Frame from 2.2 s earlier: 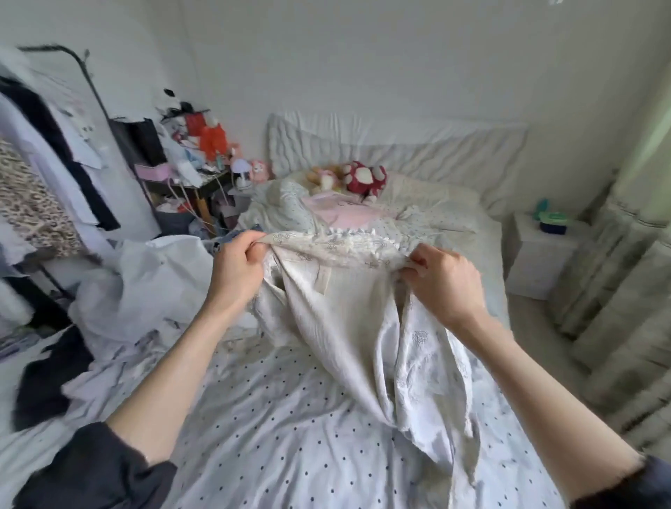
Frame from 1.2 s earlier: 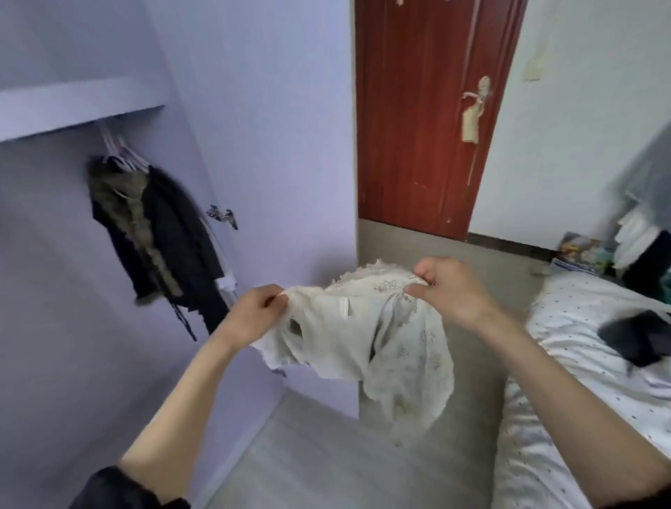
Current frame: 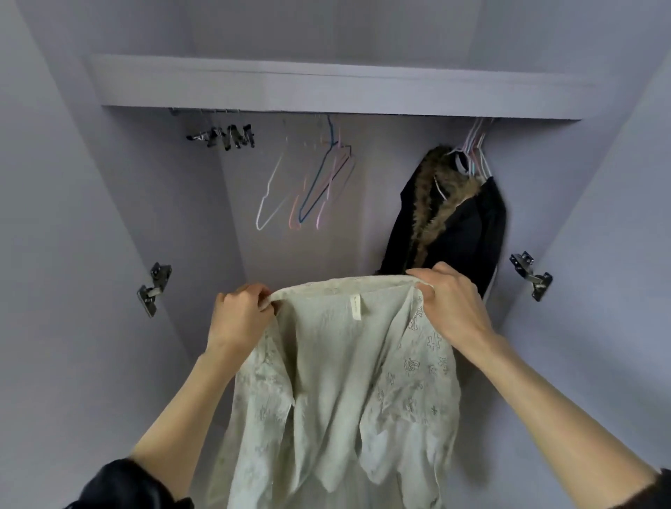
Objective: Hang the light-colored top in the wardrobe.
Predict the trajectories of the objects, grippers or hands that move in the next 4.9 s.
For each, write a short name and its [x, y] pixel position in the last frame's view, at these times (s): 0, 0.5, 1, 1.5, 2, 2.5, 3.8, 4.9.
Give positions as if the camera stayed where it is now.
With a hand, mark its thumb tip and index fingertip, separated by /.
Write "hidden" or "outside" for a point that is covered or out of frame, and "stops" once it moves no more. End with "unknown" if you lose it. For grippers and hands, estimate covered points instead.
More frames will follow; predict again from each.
cream floral blouse: [341, 388] [309, 315] [282, 292] [272, 302] [303, 312] [319, 328] [312, 300] [295, 310]
light pink hanger: [328, 189] [328, 189] [330, 184] [358, 181] [401, 230] [405, 289] [354, 298] [325, 269]
left hand: [264, 297]/[267, 293] [259, 272]/[261, 271] [272, 238]/[275, 237] [266, 237]/[268, 238] [290, 258]/[293, 257] [294, 260]/[298, 259] [316, 262]/[310, 260] [285, 251]/[282, 245]
right hand: [420, 281]/[403, 269] [377, 266]/[383, 274] [321, 194]/[321, 202] [349, 188]/[345, 193] [390, 242]/[401, 264] [415, 256]/[412, 280] [354, 284]/[341, 272] [389, 263]/[384, 248]

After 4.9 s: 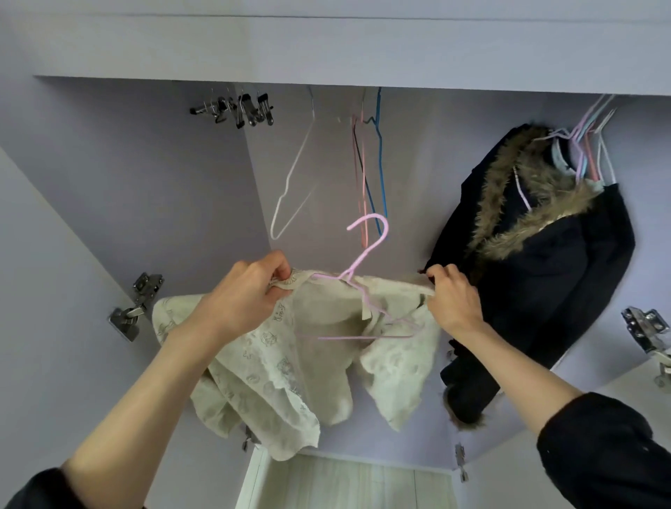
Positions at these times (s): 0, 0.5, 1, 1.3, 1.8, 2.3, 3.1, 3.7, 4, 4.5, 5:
cream floral blouse: [299, 357] [322, 352] [335, 347] [349, 346] [366, 343] [360, 344] [414, 382] [482, 389] [488, 334] [481, 268] [488, 257]
light pink hanger: [346, 299] [355, 280] [363, 272] [359, 264] [364, 265] [375, 255] [452, 311] [536, 281] [542, 203] [553, 148] [544, 136]
left hand: [288, 284]/[283, 279] [300, 267]/[295, 264] [305, 261]/[299, 260] [299, 267]/[296, 263] [279, 274]/[277, 280] [285, 266]/[288, 263] [353, 302]/[362, 302] [409, 259]/[427, 242] [431, 169]/[494, 101] [407, 147]/[485, 57] [409, 145]/[487, 57]
right hand: [434, 294]/[431, 272] [450, 294]/[437, 274] [411, 310]/[410, 309] [424, 282]/[419, 278] [427, 275]/[442, 287] [431, 273]/[437, 283] [445, 298]/[444, 302] [513, 275]/[505, 275] [518, 229]/[504, 212] [534, 157]/[532, 137] [536, 149]/[549, 136]

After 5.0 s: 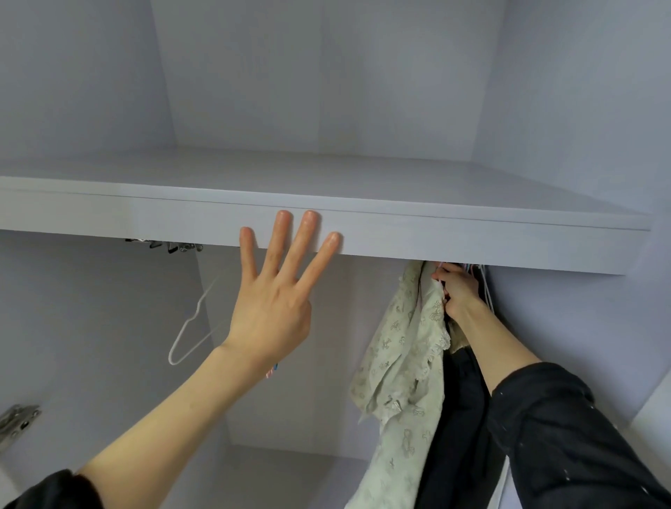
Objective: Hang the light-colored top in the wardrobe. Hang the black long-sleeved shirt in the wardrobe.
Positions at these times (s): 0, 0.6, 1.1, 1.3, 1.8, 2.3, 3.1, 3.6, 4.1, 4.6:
cream floral blouse: [404, 383] [412, 385] [401, 414] stops
light pink hanger: [425, 273] [436, 265] [445, 258] stops
left hand: [280, 287]/[327, 226] [278, 293]/[327, 228] [301, 344]/[323, 281] [356, 426]/[373, 374] unknown
right hand: [431, 280]/[436, 271] [449, 270]/[450, 281] [441, 349]/[437, 337] [472, 487]/[461, 476] unknown

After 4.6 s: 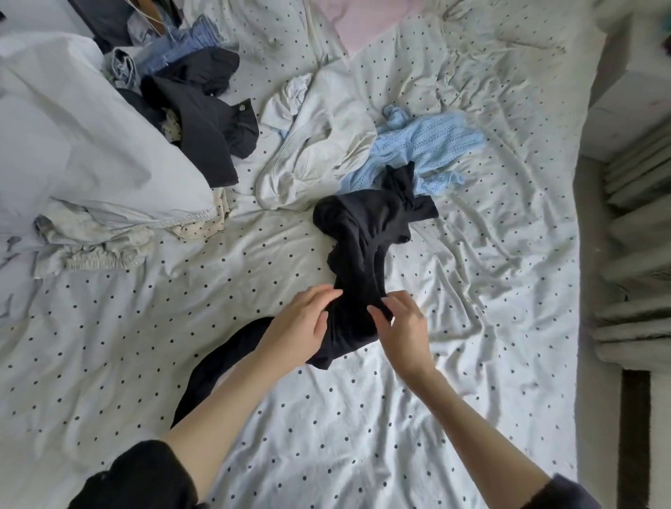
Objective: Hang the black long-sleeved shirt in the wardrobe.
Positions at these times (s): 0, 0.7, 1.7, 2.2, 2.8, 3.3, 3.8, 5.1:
black long-sleeved shirt: [354, 273] [375, 228] hidden hidden hidden hidden hidden hidden
left hand: [323, 308]/[341, 282] [389, 219]/[385, 201] unknown
right hand: [374, 308]/[378, 318] [493, 195]/[484, 193] unknown

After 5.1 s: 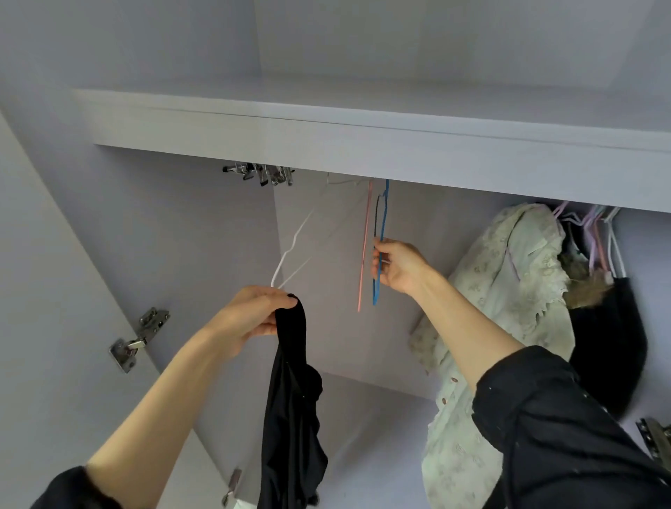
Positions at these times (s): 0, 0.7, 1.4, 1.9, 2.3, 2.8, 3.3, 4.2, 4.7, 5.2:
black long-sleeved shirt: [291, 404] [314, 399] [315, 429] [302, 437] [308, 419] [303, 412] [284, 414] [327, 396] [336, 411] [334, 403]
blue wire hanger: [380, 247] [429, 312] [428, 395] [372, 396] [369, 392] [351, 387] [319, 355] [338, 338] [344, 323] [353, 320]
left hand: [294, 302]/[299, 306] [310, 317]/[314, 320] [298, 340]/[300, 346] [344, 349]/[343, 361] [335, 346]/[336, 345] [318, 340]/[323, 339] [273, 318]/[278, 313] [301, 311]/[304, 307] [288, 320]/[290, 311] [294, 316]/[301, 310]
right hand: [376, 249]/[374, 244] [433, 322]/[449, 356] [439, 366]/[456, 392] [369, 342]/[371, 385] [366, 370]/[361, 368] [333, 378]/[335, 387] [400, 374]/[411, 369] [372, 347]/[369, 347] [400, 326]/[413, 338] [406, 327]/[416, 337]

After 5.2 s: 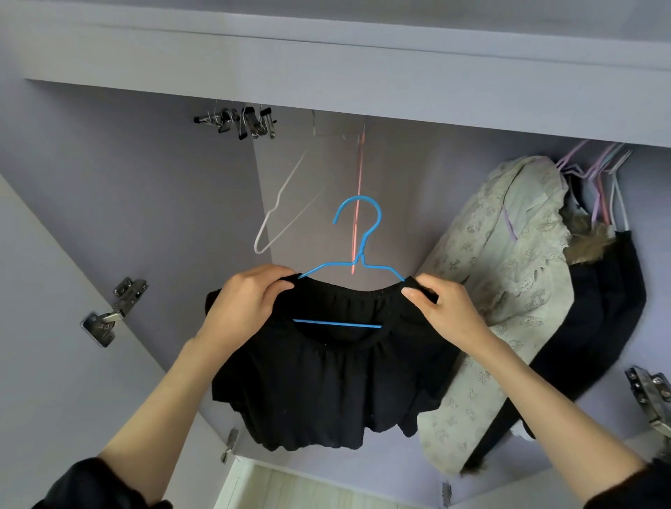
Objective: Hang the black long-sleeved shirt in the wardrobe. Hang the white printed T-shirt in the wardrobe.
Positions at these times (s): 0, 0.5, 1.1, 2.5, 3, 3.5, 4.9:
black long-sleeved shirt: [330, 367] [344, 366] [415, 432] [472, 306] [477, 300] [499, 307] hidden
blue wire hanger: [348, 283] [356, 288] [424, 360] [525, 207] [533, 206] [560, 203] hidden
left hand: [285, 280]/[291, 275] [283, 278]/[290, 277] [346, 323]/[359, 314] [408, 179]/[498, 109] [407, 180]/[503, 107] [414, 236]/[473, 171] unknown
right hand: [403, 288]/[413, 298] [382, 285]/[375, 278] [448, 366]/[424, 362] [525, 198]/[514, 179] [534, 188]/[526, 179] [579, 218]/[555, 204] unknown

